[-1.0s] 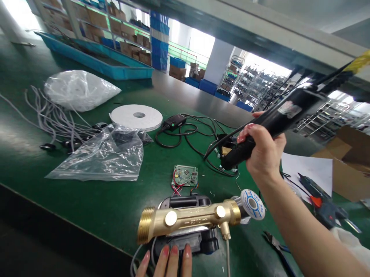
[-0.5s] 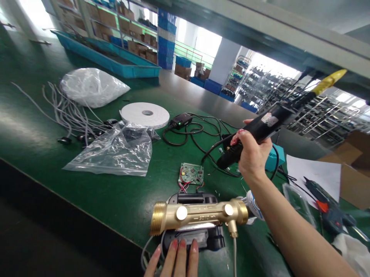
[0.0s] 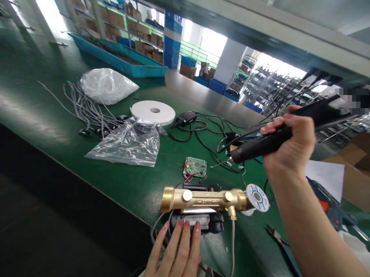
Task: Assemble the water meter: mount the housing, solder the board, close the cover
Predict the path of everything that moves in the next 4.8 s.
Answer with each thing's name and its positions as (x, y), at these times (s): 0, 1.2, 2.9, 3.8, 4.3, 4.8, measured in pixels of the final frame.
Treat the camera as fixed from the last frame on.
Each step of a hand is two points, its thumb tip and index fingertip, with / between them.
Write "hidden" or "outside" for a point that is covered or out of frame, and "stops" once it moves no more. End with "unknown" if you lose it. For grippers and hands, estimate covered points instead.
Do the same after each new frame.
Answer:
black electric screwdriver: (292, 131) (351, 207) (338, 180) (325, 131) (321, 120) (249, 120)
right hand: (288, 119)/(293, 110) (305, 199)/(318, 184) unknown

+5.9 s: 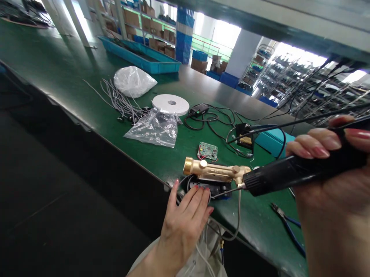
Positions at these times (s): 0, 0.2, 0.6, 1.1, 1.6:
black electric screwdriver: (318, 160) (313, 165) (308, 164) (308, 167) (305, 160)
left hand: (209, 205)/(212, 191) (212, 207)/(211, 193) (209, 205)/(212, 194) (209, 204)/(212, 195) (203, 201)/(202, 189)
right hand: (350, 134)/(347, 124) (325, 147)/(321, 134) (309, 149)/(310, 137) (306, 152)/(312, 141) (307, 147)/(310, 134)

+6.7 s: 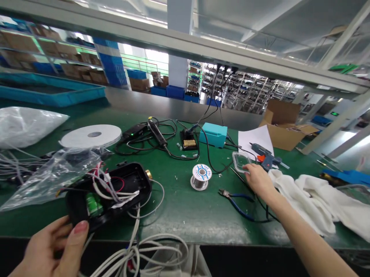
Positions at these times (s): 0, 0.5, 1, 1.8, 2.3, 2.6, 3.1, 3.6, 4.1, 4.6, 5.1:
clear plastic cover: (243, 162) (244, 158) (208, 226) (202, 213) (202, 215) (202, 216) (205, 217) stops
metal tweezers: (240, 178) (240, 178) (240, 178) (240, 178) (240, 171) (235, 186) (241, 209) (241, 212) (235, 212) (230, 212) (227, 204)
right hand: (245, 172)/(242, 170) (250, 172)/(251, 172) (234, 256)/(218, 253) (237, 196)/(241, 194) (247, 175)/(248, 178) (249, 194)/(247, 199) (249, 229)/(236, 214) (247, 229)/(239, 221) (249, 236)/(238, 226) (245, 243)/(236, 231) (244, 231)/(232, 223)

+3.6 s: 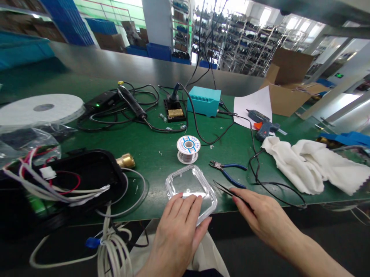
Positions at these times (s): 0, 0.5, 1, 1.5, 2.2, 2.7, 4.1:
metal tweezers: (230, 192) (221, 199) (213, 201) (210, 187) (203, 184) (203, 176) (198, 166)
left hand: (207, 214)/(205, 201) (207, 214)/(204, 202) (210, 212)/(206, 203) (209, 210)/(206, 201) (208, 208)/(205, 203) (206, 206)/(203, 200) (206, 204)/(202, 198)
right hand: (237, 200)/(229, 193) (238, 210)/(228, 199) (234, 218)/(225, 204) (234, 204)/(221, 197) (232, 213)/(221, 197) (233, 216)/(223, 199) (230, 202)/(215, 192)

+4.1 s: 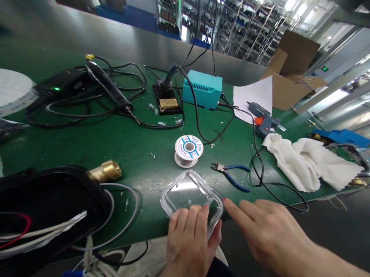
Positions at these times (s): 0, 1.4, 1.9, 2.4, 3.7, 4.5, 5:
metal tweezers: (221, 197) (222, 198) (231, 196) (228, 198) (227, 189) (225, 190) (227, 187)
right hand: (243, 218)/(224, 204) (244, 221)/(225, 205) (245, 207)/(231, 193) (249, 214)/(232, 204) (239, 194)/(224, 191) (238, 200)/(221, 196) (241, 192)/(228, 191)

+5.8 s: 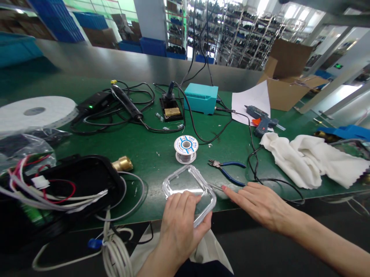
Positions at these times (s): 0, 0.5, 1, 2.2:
left hand: (204, 208)/(202, 202) (204, 209)/(202, 203) (204, 211)/(202, 204) (208, 218)/(200, 200)
right hand: (240, 204)/(224, 190) (242, 198)/(225, 192) (233, 181)/(230, 186) (224, 191)/(226, 200)

